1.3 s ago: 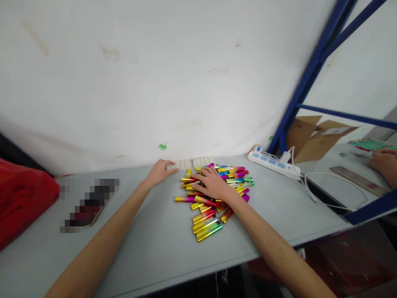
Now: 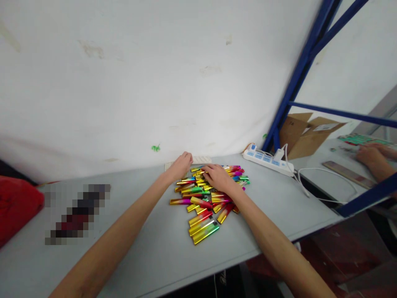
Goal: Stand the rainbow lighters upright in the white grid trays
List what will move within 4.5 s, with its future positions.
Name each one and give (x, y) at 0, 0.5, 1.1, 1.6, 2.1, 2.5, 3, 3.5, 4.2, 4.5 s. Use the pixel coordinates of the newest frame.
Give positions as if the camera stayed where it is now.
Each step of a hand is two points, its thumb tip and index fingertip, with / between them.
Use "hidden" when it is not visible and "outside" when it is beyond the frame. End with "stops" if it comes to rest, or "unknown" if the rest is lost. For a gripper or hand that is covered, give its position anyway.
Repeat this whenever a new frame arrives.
white grid tray: (201, 160) (165, 183) (156, 213) (170, 212) (181, 206) (182, 208) (184, 208) (181, 208) (180, 202) (179, 202)
magenta and gold lighter: hidden hidden hidden hidden (210, 166) (206, 166) (202, 169) (202, 173) (172, 190) (166, 190)
left hand: (191, 161)/(192, 164) (146, 188)/(146, 191) (139, 228)/(135, 224) (158, 226)/(160, 207) (170, 220)/(175, 199) (171, 222)/(172, 201) (173, 225)/(172, 203) (169, 225)/(169, 203) (173, 218)/(170, 194) (172, 216)/(170, 195)
right hand: (204, 173)/(200, 172) (206, 173)/(203, 172) (207, 169)/(205, 167) (207, 170)/(204, 168) (206, 167)/(204, 165) (199, 161)/(205, 167) (190, 166)/(202, 177) (191, 170)/(202, 180) (167, 192)/(177, 195) (161, 195)/(169, 193)

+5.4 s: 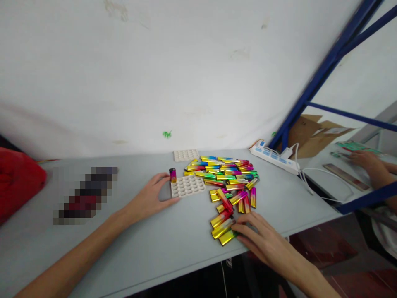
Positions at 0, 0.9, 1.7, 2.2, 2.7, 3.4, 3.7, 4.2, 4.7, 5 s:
green and gold lighter: (230, 236) (205, 154) (199, 168) (183, 175) (177, 179) stops
silver and gold lighter: (223, 228) (223, 228) (223, 228) (223, 228) (223, 228) (223, 228) (223, 228) (220, 216) (199, 165) (186, 166)
right hand: (240, 236)/(229, 232) (195, 148)/(200, 160) (193, 156)/(191, 173) (177, 177)/(179, 176) (174, 181)/(174, 179) (185, 166)/(194, 168) (216, 208)/(218, 208) (224, 215)/(221, 216) (198, 152)/(201, 159) (177, 162)/(184, 170)

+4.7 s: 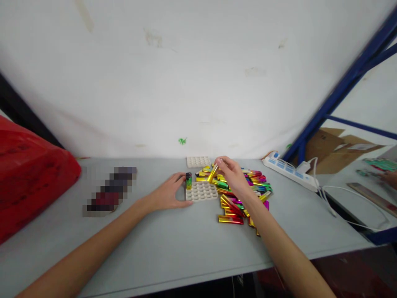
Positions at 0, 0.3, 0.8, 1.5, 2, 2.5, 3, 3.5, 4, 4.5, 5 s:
silver and gold lighter: (213, 172) (201, 173) (205, 181) (194, 184) (191, 186) stops
green and gold lighter: hidden hidden hidden hidden hidden hidden (233, 183) (228, 168) (212, 169) (210, 181) (206, 180)
right hand: (213, 160)/(214, 167) (193, 168)/(197, 176) (200, 166)/(205, 185) (187, 183)/(189, 184) (186, 187)/(188, 185) (193, 180)/(201, 183) (233, 190)/(229, 187) (227, 156)/(228, 156) (206, 169)/(212, 167) (196, 174)/(208, 188) (195, 177)/(200, 186)

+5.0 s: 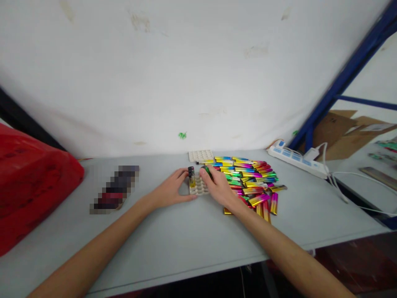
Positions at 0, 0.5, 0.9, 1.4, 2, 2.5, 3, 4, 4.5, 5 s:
green and gold lighter: (208, 173) (198, 179) (194, 184) stops
blue and gold lighter: hidden hidden hidden hidden hidden (218, 164) (221, 159) (217, 162) (216, 169) (198, 183)
right hand: (197, 170)/(203, 180) (190, 182)/(196, 186) (188, 188)/(193, 184) (216, 166)/(210, 163) (215, 167)/(214, 168) (215, 167)/(214, 166) (213, 158)/(215, 158) (205, 158)/(213, 169) (205, 166)/(214, 175) (192, 179)/(201, 187)

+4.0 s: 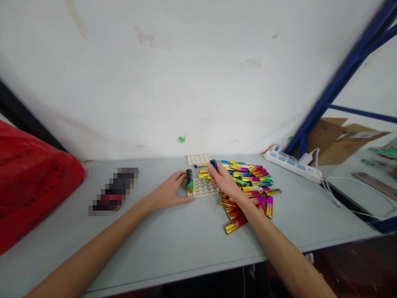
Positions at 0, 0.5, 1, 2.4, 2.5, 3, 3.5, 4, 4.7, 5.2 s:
blue and gold lighter: (214, 166) (213, 172) (195, 185) (184, 190) stops
silver and gold lighter: (202, 166) (202, 166) (202, 166) (202, 165) (202, 166) (201, 162) (202, 168) (205, 174) (206, 170) (197, 177)
right hand: (203, 162)/(210, 172) (203, 169)/(211, 178) (190, 181)/(199, 190) (207, 168)/(202, 166) (205, 167)/(202, 167) (204, 166)/(201, 164) (195, 170)/(202, 175) (199, 171)/(209, 181) (199, 168)/(205, 177) (191, 177)/(199, 182)

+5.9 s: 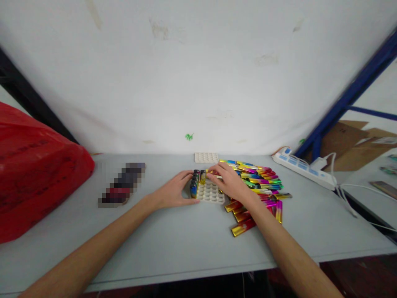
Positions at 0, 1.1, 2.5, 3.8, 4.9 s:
red and gold lighter: hidden (217, 164) (212, 169) (196, 179) (196, 179)
right hand: (206, 176)/(205, 176) (216, 167)/(214, 166) (205, 167)/(208, 177) (218, 173)/(217, 171) (221, 171)/(222, 170)

